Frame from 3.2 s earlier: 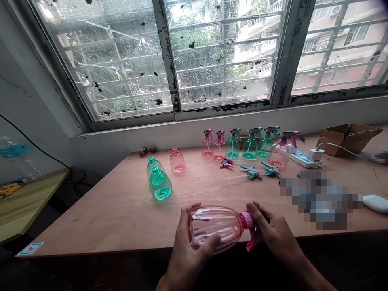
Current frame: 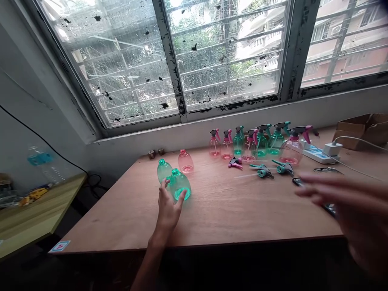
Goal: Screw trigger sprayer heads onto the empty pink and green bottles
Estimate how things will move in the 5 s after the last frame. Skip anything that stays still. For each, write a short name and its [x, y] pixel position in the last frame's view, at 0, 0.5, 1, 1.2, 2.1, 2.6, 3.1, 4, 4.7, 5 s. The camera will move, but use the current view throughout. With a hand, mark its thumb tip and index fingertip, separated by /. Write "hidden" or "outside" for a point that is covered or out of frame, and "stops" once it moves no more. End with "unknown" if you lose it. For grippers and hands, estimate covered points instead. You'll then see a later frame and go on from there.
green translucent bottle: [179, 186] [199, 185] [250, 221] [261, 224] [204, 197] [223, 207] [229, 212] [230, 211] stops
teal and grey trigger sprayer head: [262, 171] [261, 171] [259, 191] [252, 194] [272, 200] [265, 209] [269, 212] stops
left hand: [185, 190]/[168, 178] [206, 192]/[194, 172] [253, 257]/[229, 198] [267, 259]/[250, 212] [197, 198]/[194, 192] [211, 210]/[203, 190] [223, 231]/[210, 192] [227, 234]/[210, 192] [226, 234]/[208, 191] [225, 231]/[209, 191]

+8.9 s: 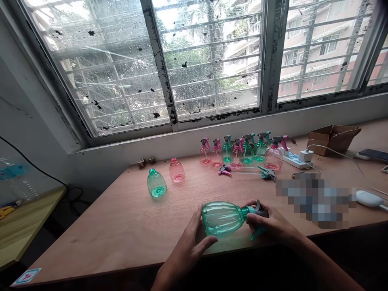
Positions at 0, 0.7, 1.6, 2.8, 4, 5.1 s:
left hand: [214, 237]/[202, 203] [215, 240]/[202, 202] [216, 242]/[203, 202] [215, 239]/[196, 199] [215, 239]/[197, 199] [216, 241]/[193, 200]

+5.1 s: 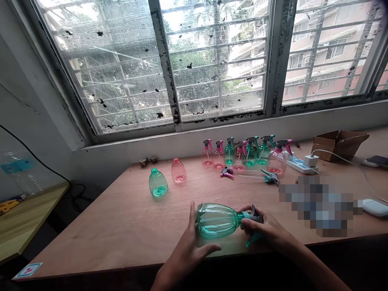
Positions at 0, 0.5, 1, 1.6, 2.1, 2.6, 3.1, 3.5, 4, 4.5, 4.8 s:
left hand: [217, 244]/[195, 201] [216, 242]/[198, 202] [216, 241]/[198, 201] [215, 242]/[199, 202] [216, 244]/[199, 201] [216, 242]/[199, 201] [215, 240]/[199, 201] [216, 241]/[198, 202] [214, 235]/[198, 203] [213, 236]/[200, 204] [217, 240]/[200, 200]

